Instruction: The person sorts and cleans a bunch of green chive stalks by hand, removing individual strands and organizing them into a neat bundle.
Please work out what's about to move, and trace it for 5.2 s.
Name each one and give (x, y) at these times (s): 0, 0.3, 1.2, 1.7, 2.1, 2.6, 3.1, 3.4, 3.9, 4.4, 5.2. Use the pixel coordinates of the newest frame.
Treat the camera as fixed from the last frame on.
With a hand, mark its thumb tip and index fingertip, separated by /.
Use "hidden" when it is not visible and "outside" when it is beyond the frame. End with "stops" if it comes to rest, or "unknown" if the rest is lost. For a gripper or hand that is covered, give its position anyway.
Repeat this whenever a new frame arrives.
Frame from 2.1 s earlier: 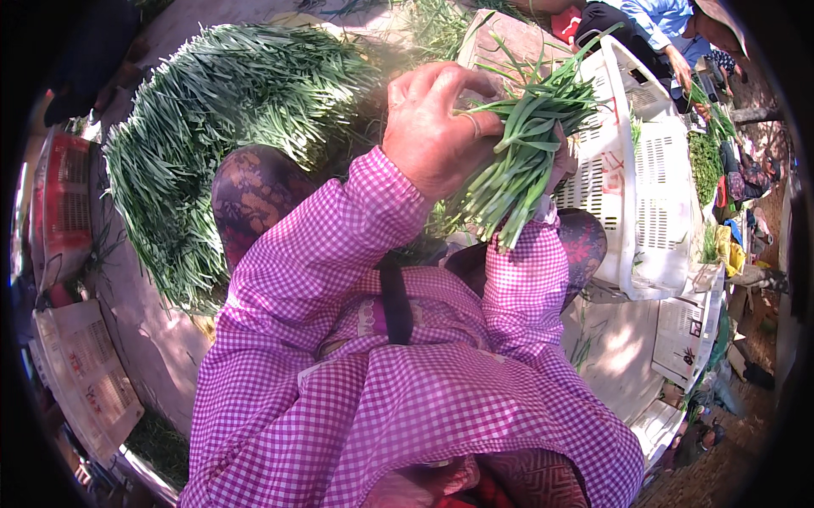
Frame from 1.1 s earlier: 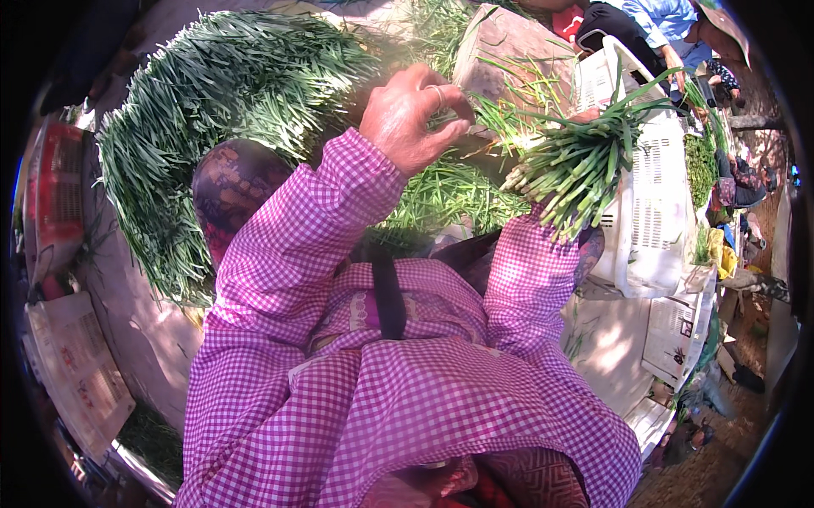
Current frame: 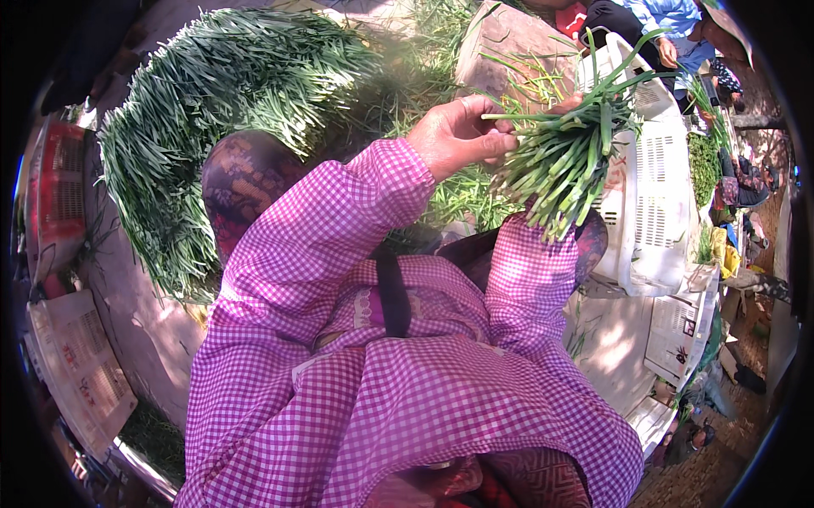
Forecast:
bunch of green chives: (572, 150) (564, 148) (574, 152) (579, 154) (558, 145) (534, 111) (530, 97) (544, 92) (509, 98) (533, 100) (470, 85)
left hand: (506, 143)/(512, 126) (486, 115)/(485, 115) (500, 166)/(503, 157) (386, 49)/(390, 63) (432, 69)/(448, 79) (490, 210)/(483, 131) (491, 199)/(481, 129) (493, 157)/(479, 106) (463, 145)/(460, 102) (467, 149)/(464, 111) (450, 146)/(456, 143)
right hand: (608, 132)/(593, 104) (602, 128)/(587, 99) (618, 141)/(606, 110) (613, 137)/(602, 106) (591, 139)/(566, 93) (524, 114)/(530, 95) (524, 114)/(514, 92) (545, 109)/(532, 93) (544, 120)/(550, 112) (480, 98)/(481, 87) (502, 144)/(503, 140)

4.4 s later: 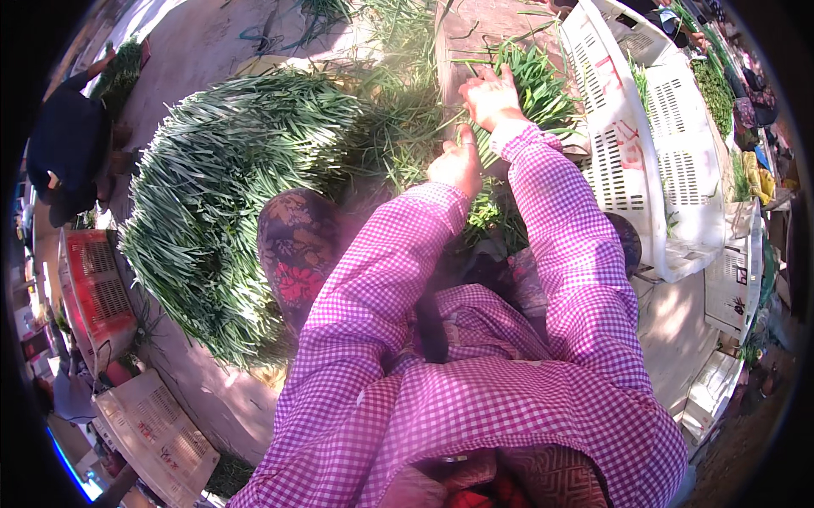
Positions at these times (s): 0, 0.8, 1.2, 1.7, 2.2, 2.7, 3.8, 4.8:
bunch of green chives: (521, 91) (447, 103) (450, 110) (387, 101) (290, 127) (289, 132) (239, 169) (250, 169)
heap of loose chive trimmings: (486, 216) (486, 216) (486, 216) (486, 216) (486, 216) (486, 216) (401, 228) (541, 218)
left hand: (470, 166)/(456, 126) (448, 175)/(454, 168) (454, 183)/(454, 169) (391, 185)/(402, 180) (319, 198)/(337, 190) (314, 189)/(326, 183) (266, 210)/(281, 201) (265, 203)/(283, 180)
right hand: (467, 107)/(465, 94) (498, 160)/(499, 155) (483, 152)/(487, 148) (551, 94)/(551, 78) (539, 113)/(552, 114) (566, 132)/(560, 133) (419, 222)/(414, 199) (550, 259)/(549, 254)

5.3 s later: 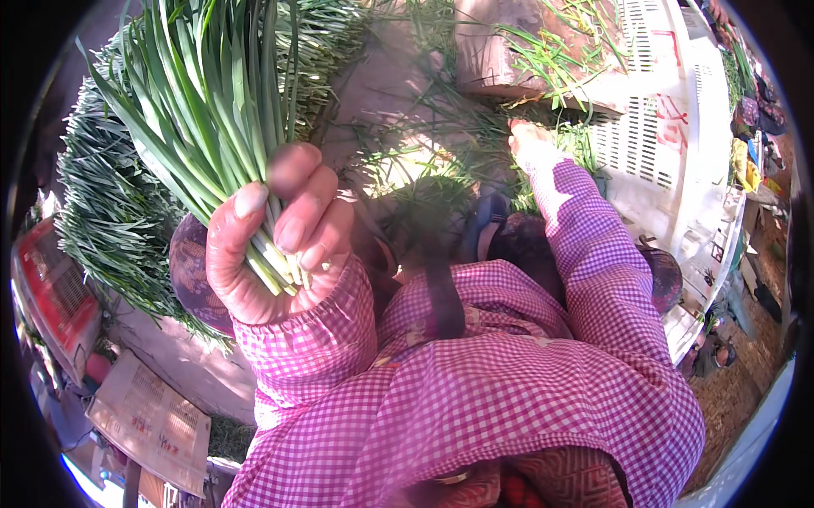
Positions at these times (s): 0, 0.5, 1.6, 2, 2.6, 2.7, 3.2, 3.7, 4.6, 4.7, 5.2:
bunch of green chives: (216, 127) (253, 103) (375, 60) (314, 73) (329, 50) (325, 44) (334, 33) (360, 47) (329, 38) (329, 34) (314, 46)
heap of loose chive trimmings: (566, 152) (566, 152) (566, 152) (566, 152) (562, 146) (582, 150) (579, 302) (621, 289) stops
left hand: (241, 194)/(269, 121) (279, 161)/(305, 155) (430, 160)/(438, 133) (377, 161)/(382, 143) (343, 141)/(354, 126) (342, 137)/(349, 121) (354, 126)/(366, 109) (389, 150)/(411, 141) (399, 151)/(409, 130) (403, 152)/(407, 125) (394, 149)/(390, 112)
right hand: (513, 135)/(513, 131) (511, 115)/(518, 125) (451, 211)/(453, 216) (589, 238)/(574, 218) (541, 144)/(563, 116) (536, 154)/(546, 131) (534, 324)/(538, 314) (523, 183)/(527, 172) (598, 81)/(581, 63) (484, 106)/(478, 90) (415, 132)/(422, 123)

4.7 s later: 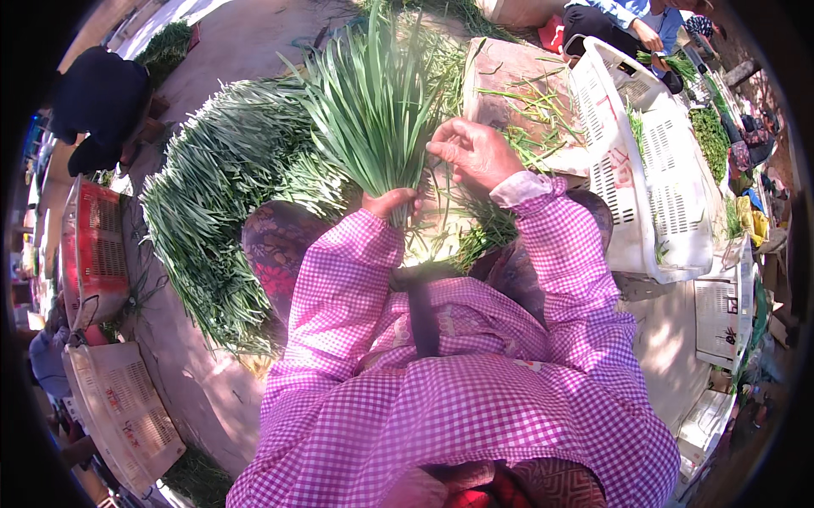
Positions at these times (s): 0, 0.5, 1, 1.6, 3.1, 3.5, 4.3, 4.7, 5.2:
bunch of green chives: (374, 121) (366, 128) (371, 125) (414, 112) (419, 126) (411, 126) (427, 135) (427, 132) (416, 123)
left hand: (407, 191)/(412, 181) (403, 193)/(404, 175) (407, 181)/(403, 172) (420, 178)/(395, 150) (439, 210)/(442, 189) (428, 209)/(430, 193) (441, 219)/(440, 204) (434, 218)/(435, 204) (417, 211)/(421, 198)
right hand: (438, 146)/(440, 144) (411, 172)/(417, 172) (456, 161)/(455, 164) (414, 192)/(410, 169) (413, 187)/(416, 157) (445, 186)/(458, 188) (486, 126)/(498, 119) (565, 111)/(558, 116) (554, 124)/(556, 106)

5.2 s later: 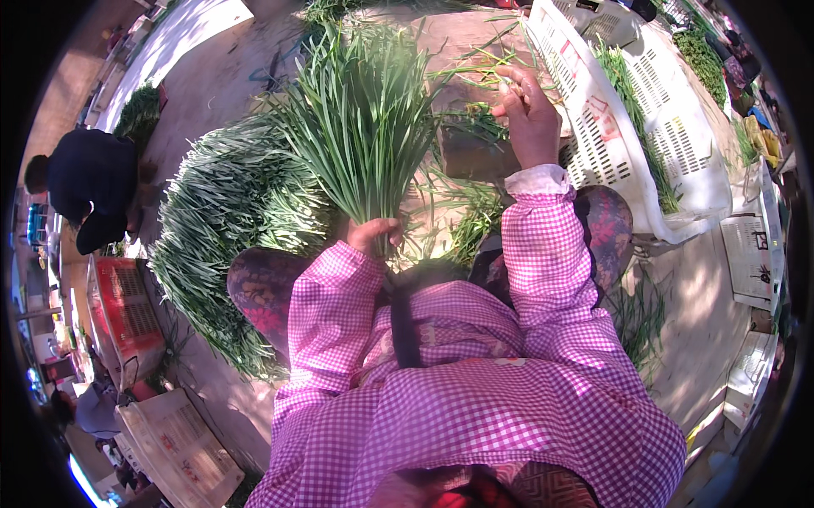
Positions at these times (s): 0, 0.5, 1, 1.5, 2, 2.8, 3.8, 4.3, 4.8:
bunch of green chives: (365, 133) (371, 133) (374, 134) (366, 134) (374, 137) (384, 141) (381, 134) (389, 134) (393, 138)
left hand: (388, 222)/(392, 206) (392, 229)/(397, 213) (393, 226)/(396, 215) (387, 226)/(394, 225) (385, 242)/(397, 231) (392, 249)/(405, 237) (401, 230)/(401, 219) stops
right hand: (504, 93)/(502, 71) (514, 85)/(515, 86) (467, 102)/(466, 94) (504, 91)/(501, 74) (505, 90)/(500, 82) (525, 85)/(518, 94) (477, 100)/(489, 101) (509, 90)/(519, 80) (518, 89)/(524, 95)

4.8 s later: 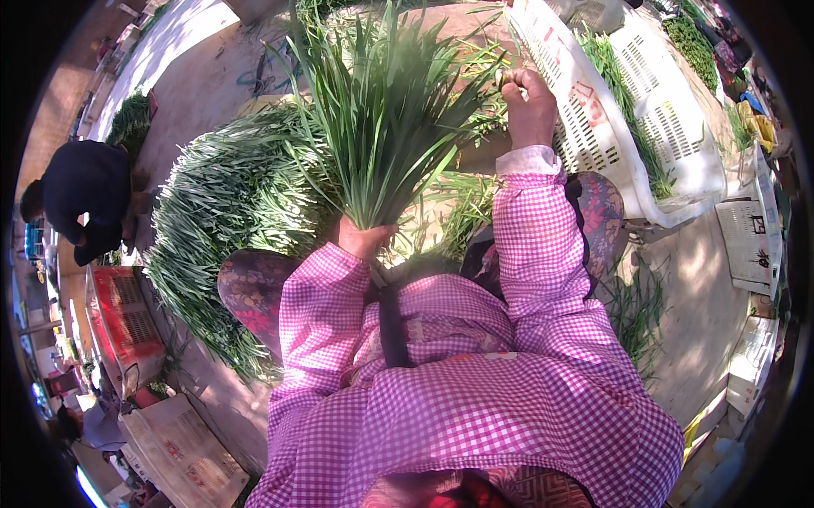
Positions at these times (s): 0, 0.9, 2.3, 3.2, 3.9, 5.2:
bunch of green chives: (375, 133) (376, 132) (367, 112) (355, 115) (353, 113) (367, 116)
left hand: (391, 229)/(386, 213) (389, 225)/(386, 211) (306, 187)/(298, 155) stops
right hand: (498, 78)/(506, 83) (505, 74)/(505, 63) (466, 89)/(473, 85) (495, 72)/(490, 87) (442, 112)/(445, 107) (492, 76)/(490, 68)

